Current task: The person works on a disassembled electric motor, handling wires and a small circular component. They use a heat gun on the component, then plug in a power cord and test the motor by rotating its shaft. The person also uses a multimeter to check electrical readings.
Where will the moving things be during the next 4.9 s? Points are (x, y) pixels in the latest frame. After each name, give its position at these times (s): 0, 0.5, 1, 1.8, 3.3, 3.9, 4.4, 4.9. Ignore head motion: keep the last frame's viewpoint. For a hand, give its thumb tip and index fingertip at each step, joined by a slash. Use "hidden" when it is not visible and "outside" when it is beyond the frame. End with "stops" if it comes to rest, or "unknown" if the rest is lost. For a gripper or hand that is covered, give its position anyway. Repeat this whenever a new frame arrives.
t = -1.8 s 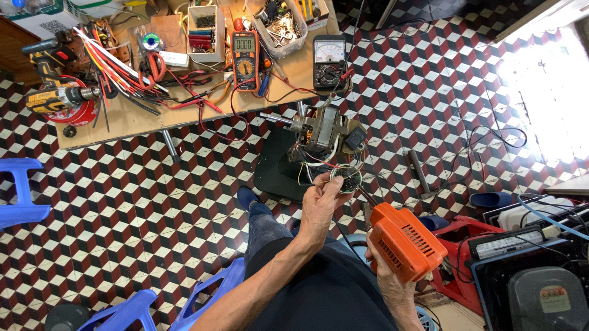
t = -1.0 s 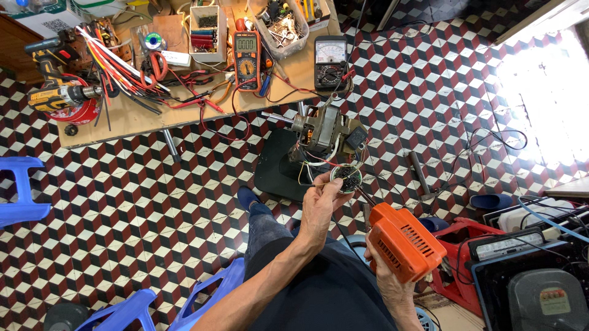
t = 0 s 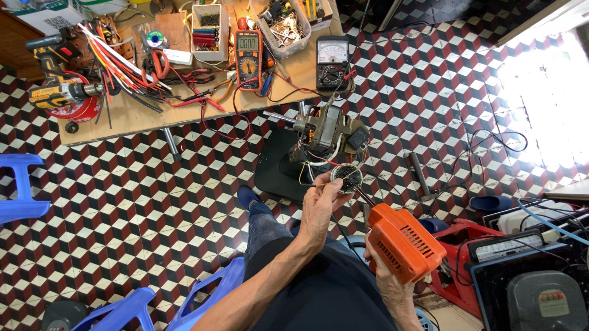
orange soldering gun: (405, 242) (405, 242) (406, 241) (404, 240) (409, 239) (408, 238) (406, 238) (427, 252)
right hand: (378, 257)/(371, 241) (378, 257)/(369, 241) (380, 256)/(372, 240) (376, 255)/(368, 240) (375, 253)/(368, 239) (366, 249)/(368, 240) (373, 250)/(368, 238) (386, 249)/(396, 234)

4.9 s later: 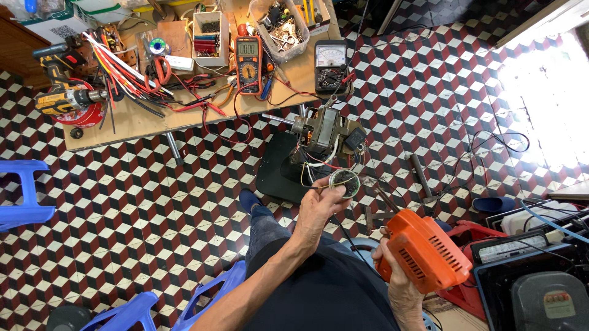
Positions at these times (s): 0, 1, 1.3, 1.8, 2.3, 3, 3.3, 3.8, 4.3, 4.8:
orange soldering gun: (426, 250) (235, 185) (229, 110) (278, 34) (280, 29) stops
small round flux tin: (344, 183) (161, 145) (139, 91) (160, 40) (179, 30) stops
left hand: (340, 188)/(338, 179) (152, 149)/(165, 145) (127, 90)/(139, 93) (154, 42)/(154, 38) (162, 19)/(160, 10) (247, 127)/(248, 133) (211, 153)/(212, 163) (234, 206)/(228, 215) (334, 213)/(333, 211) (335, 187)/(336, 176)
right hand: (385, 247)/(395, 232) (207, 181)/(198, 153) (207, 110)/(224, 97) (260, 30)/(273, 19) (187, 157)/(205, 153) (270, 214)/(278, 213) (306, 194)/(314, 187) (289, 189)/(295, 191) (347, 237)/(351, 233) (371, 225)/(368, 222)

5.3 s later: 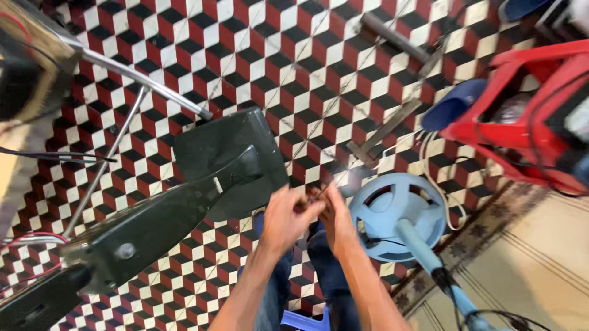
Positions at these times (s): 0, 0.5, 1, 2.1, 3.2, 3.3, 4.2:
black power cord with plug: (313, 196) outside hidden outside outside outside outside
left hand: (317, 211)/(301, 213) outside outside outside outside outside outside
right hand: (335, 187)/(318, 187) outside unknown

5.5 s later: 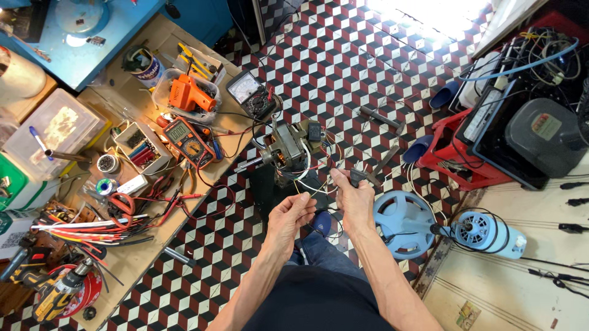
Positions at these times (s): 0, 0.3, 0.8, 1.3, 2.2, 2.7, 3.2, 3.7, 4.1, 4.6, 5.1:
black power cord with plug: (327, 184) (325, 183) (325, 187) (295, 242) (79, 180) (46, 130) (44, 104) (56, 101) (53, 112) (36, 102) (62, 120)
left hand: (304, 196)/(308, 198) (304, 196)/(307, 199) (304, 198)/(308, 201) (267, 246)/(277, 249) outside outside (16, 18)/(18, 21) (23, 30)/(28, 27) (12, 27)/(21, 24) (53, 53)/(58, 50) (19, 74)/(15, 60)
right hand: (334, 173)/(336, 173) (335, 171)/(336, 171) (338, 166)/(337, 167) (293, 233)/(290, 228) (109, 216)/(118, 196) (76, 159)/(82, 155) outside/(1, 95) (10, 103)/(21, 101) (16, 100)/(22, 99) (47, 122)/(56, 117) (251, 225)/(255, 234)

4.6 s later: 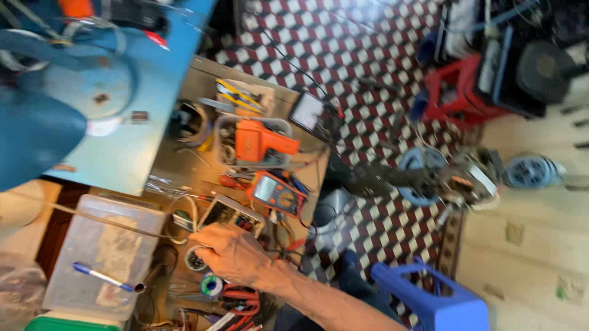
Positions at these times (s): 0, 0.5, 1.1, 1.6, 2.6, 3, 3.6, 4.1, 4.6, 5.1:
black power cord with plug: (120, 226) (168, 229) (217, 232) stops
fan motor with shaft on black stand: (469, 182) (469, 182) (469, 182) (469, 182) (469, 182) (469, 182) (461, 155) (461, 156) (461, 156) (469, 154)
left hand: (70, 144)/(69, 137) (133, 207)/(115, 189) (336, 310)/(318, 290) (306, 299)/(282, 286) (397, 255)/(388, 240) (427, 191)/(417, 186) (444, 198)/(427, 183) (442, 192)/(429, 187) (442, 193)/(425, 192) (451, 191)/(433, 191)
right hand: (202, 249)/(196, 235) (385, 229)/(388, 234) (363, 186)/(394, 171) (363, 188)/(402, 170) (396, 251)/(405, 230) (435, 252)/(438, 241) (430, 239)/(428, 229) (435, 241)/(432, 231) (436, 240)/(432, 230) (440, 241)/(435, 233)

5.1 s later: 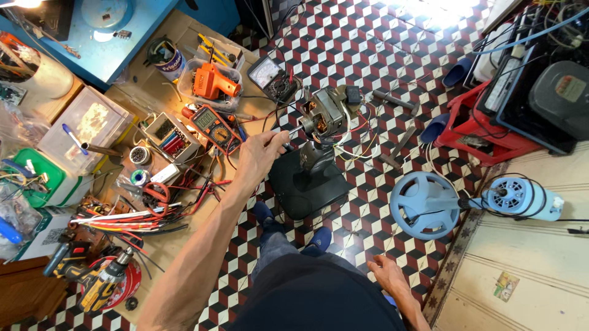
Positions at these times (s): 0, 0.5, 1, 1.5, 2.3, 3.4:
fan motor with shaft on black stand: (323, 113) (322, 116) (321, 113) (318, 113) (308, 111) (319, 108)
left hand: (285, 135)/(284, 141) (286, 136)/(284, 135) (275, 137)/(275, 140) (272, 133)/(279, 144) (275, 140)/(275, 139) (280, 133)/(279, 138)
right hand: (369, 262)/(376, 258) (368, 260)/(375, 254) (368, 256)/(374, 250) (375, 257)/(381, 252) (366, 259)/(376, 251) (352, 242)/(360, 235)

